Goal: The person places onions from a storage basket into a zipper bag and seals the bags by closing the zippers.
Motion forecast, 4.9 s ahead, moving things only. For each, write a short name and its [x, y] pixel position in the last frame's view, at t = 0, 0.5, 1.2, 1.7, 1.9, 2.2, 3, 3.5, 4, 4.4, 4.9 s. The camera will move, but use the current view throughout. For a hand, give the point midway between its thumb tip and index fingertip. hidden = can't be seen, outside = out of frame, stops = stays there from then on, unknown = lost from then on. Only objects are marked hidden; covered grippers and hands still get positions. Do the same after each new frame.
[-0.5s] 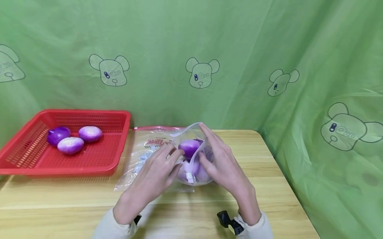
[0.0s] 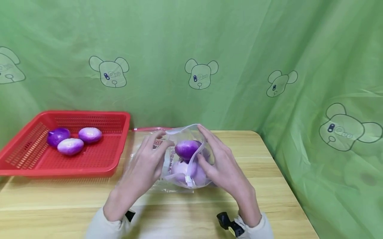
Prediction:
clear bag with white zipper: [186, 158] [185, 163] [196, 165] [210, 146] [214, 151] [200, 154] [174, 143] [162, 150] [144, 146] [151, 152] [155, 156]
purple and white onion: [188, 150] [187, 156] [188, 156] [194, 144] [195, 151] [179, 151] [151, 143] [142, 146] [137, 153] [139, 149] [144, 150]
left hand: [178, 147] [178, 149] [180, 148] [182, 145] [181, 145] [163, 136] [135, 126] [127, 122] [188, 153] [183, 156] [178, 155]
right hand: [208, 141] [204, 147] [222, 188] [259, 139] [265, 132] [257, 126] [233, 120] [217, 131] [192, 146] [188, 155] [190, 160]

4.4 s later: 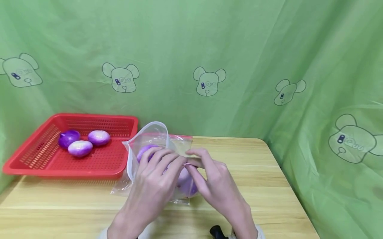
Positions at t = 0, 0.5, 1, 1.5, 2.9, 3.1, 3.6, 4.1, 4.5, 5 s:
clear bag with white zipper: [159, 156] [163, 161] [166, 166] [167, 167] [169, 175] [169, 169] [172, 168] [178, 166] [183, 164] [191, 161]
purple and white onion: [147, 153] [152, 155] [154, 152] [151, 149] hidden [153, 155] [152, 153] [155, 153] [160, 153] [170, 152]
left hand: [191, 162] [186, 160] [182, 157] [178, 155] [169, 145] [168, 144] [164, 140] [159, 138] [155, 136] [153, 137]
right hand: [196, 161] [198, 166] [203, 164] [205, 162] [213, 156] [214, 153] [220, 149] [230, 144] [238, 141] [252, 138]

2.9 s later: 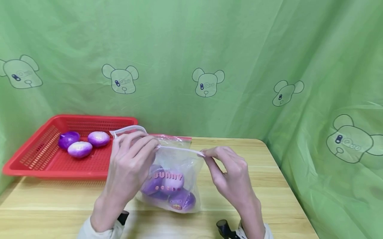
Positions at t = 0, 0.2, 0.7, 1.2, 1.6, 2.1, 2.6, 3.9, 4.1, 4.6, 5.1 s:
clear bag with white zipper: [168, 175] [168, 169] [171, 168] [176, 165] [182, 163] [191, 161] [226, 161] [223, 158] [227, 162] stops
clear bag with pink zipper: [174, 141] [174, 141] [174, 141] [174, 141] [174, 141] [174, 141] [174, 141] [174, 141] [174, 141] [149, 167] [146, 160]
purple and white onion: hidden [152, 155] [151, 153] [154, 153] [159, 153] [169, 152] [198, 154] hidden hidden hidden hidden
left hand: [168, 145] [167, 144] [163, 141] [158, 139] [154, 136] [153, 137] [185, 139] [177, 186] [180, 185] [180, 187] [179, 167]
right hand: [211, 156] [213, 153] [219, 149] [228, 144] [236, 141] [250, 138] [280, 133] [208, 157] [211, 158] [193, 161] [202, 146]

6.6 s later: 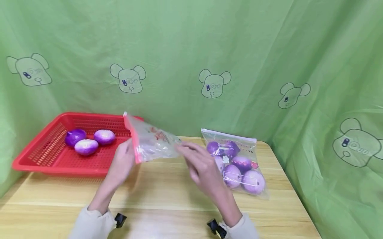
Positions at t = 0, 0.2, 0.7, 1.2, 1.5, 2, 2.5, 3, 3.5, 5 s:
clear bag with pink zipper: [153, 141] [155, 148] [171, 161] [175, 158] [180, 145] [182, 146] [179, 157] [181, 161] [176, 153] [176, 156]
left hand: [154, 137] [148, 136] [173, 157] [176, 160] [159, 158] [166, 152] [171, 155] [176, 161] [180, 167] [160, 161]
right hand: [192, 152] [184, 164] [179, 159] [189, 153] [209, 150] [211, 148] [196, 168] [189, 187] [181, 167] [194, 162]

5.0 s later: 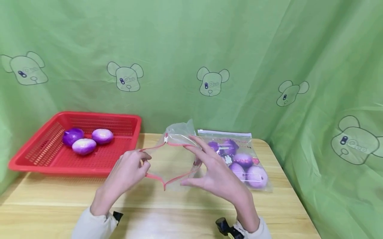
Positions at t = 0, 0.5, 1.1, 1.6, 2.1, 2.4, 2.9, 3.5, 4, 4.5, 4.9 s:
purple and white onion: [84, 146] [84, 146] [84, 146] [85, 145] [85, 145] [86, 147] [90, 150] [98, 143] [110, 139] [120, 140] [138, 147]
left hand: [158, 160] [153, 153] [130, 140] [108, 140] [101, 145] [101, 146] [105, 151] [110, 142] [120, 139] [132, 140] [148, 147]
right hand: [192, 161] [186, 151] [181, 150] stops

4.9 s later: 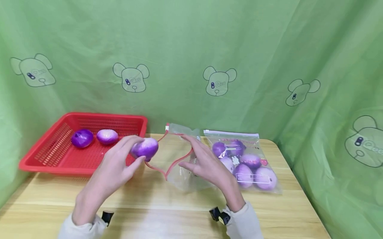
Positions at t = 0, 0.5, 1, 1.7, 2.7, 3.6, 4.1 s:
purple and white onion: [145, 149] [154, 156] [173, 159] [194, 151] stops
left hand: [154, 148] [166, 155] [166, 155] [161, 153] [141, 137] [126, 135] [122, 139]

